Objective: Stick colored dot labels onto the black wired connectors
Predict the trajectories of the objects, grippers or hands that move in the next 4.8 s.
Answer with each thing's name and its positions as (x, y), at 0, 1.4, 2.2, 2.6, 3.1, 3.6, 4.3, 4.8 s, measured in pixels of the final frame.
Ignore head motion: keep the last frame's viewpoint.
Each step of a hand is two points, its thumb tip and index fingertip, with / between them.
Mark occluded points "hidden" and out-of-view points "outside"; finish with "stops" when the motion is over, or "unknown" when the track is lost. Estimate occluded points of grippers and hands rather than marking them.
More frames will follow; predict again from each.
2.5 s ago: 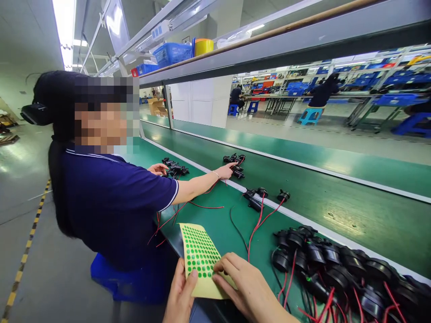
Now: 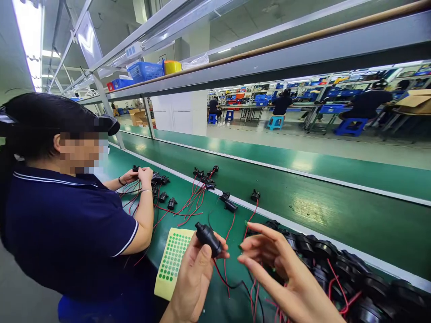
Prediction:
black connector with red and black wires: (208, 240) (231, 272) (243, 284) (246, 287) (247, 287) (249, 296) (242, 283) (249, 288)
green dot label: (246, 223) (260, 226) hidden hidden hidden hidden (261, 257) (251, 258)
left hand: (209, 245)/(216, 236) (233, 280)/(244, 262) (244, 301)/(245, 273) (247, 303)/(248, 275) (248, 302)/(250, 274) (251, 322)/(254, 279) (243, 303)/(242, 271) (252, 311)/(254, 276)
right hand: (246, 255)/(245, 230) (262, 249)/(260, 231) (262, 284)/(247, 255) (265, 291)/(246, 261) (268, 294)/(250, 270) (268, 300)/(268, 301) (259, 281)/(262, 266) (260, 303)/(255, 268)

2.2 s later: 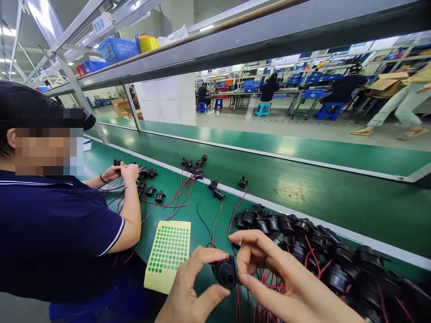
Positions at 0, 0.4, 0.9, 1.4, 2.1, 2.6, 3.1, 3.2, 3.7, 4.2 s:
black connector with red and black wires: (225, 272) (227, 274) (228, 274) (228, 285) (223, 271) (229, 276) (223, 268) (222, 268) (222, 263) (230, 251)
green dot label: hidden hidden hidden hidden (242, 244) (232, 246) (233, 241) (232, 241) (225, 240) (229, 213)
left hand: (226, 288)/(227, 260) (228, 290)/(230, 262) (229, 289)/(232, 262) (230, 310)/(234, 268) (224, 291)/(223, 259) (231, 299)/(234, 265) (221, 281)/(224, 254) (222, 282)/(225, 254) (221, 276)/(225, 251) (221, 242)/(232, 244)
right hand: (243, 271)/(228, 244) (245, 276)/(226, 251) (248, 279)/(230, 259) (248, 285)/(246, 289) (239, 268)/(242, 253) (240, 290)/(235, 256) (228, 254)/(232, 250) (228, 256)/(233, 250) (220, 258)/(225, 246) (243, 227)/(229, 218)

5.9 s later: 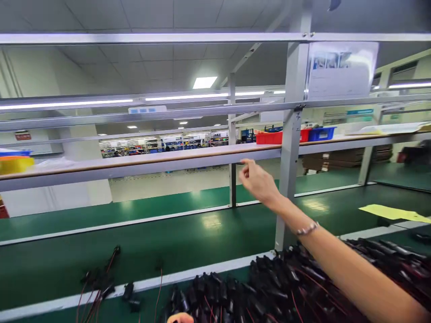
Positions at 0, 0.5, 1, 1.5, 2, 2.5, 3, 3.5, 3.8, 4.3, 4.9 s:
black connector with red and black wires: hidden hidden (170, 273) outside outside outside outside outside outside outside outside
yellow sheet of red dot labels: hidden hidden (240, 250) outside outside outside outside outside outside outside outside
green dot label: hidden hidden (171, 265) outside outside outside outside outside hidden hidden hidden
right hand: (234, 174)/(235, 166) (251, 128)/(253, 122) (228, 218)/(212, 203) outside outside outside outside outside (190, 318)/(182, 300) outside outside

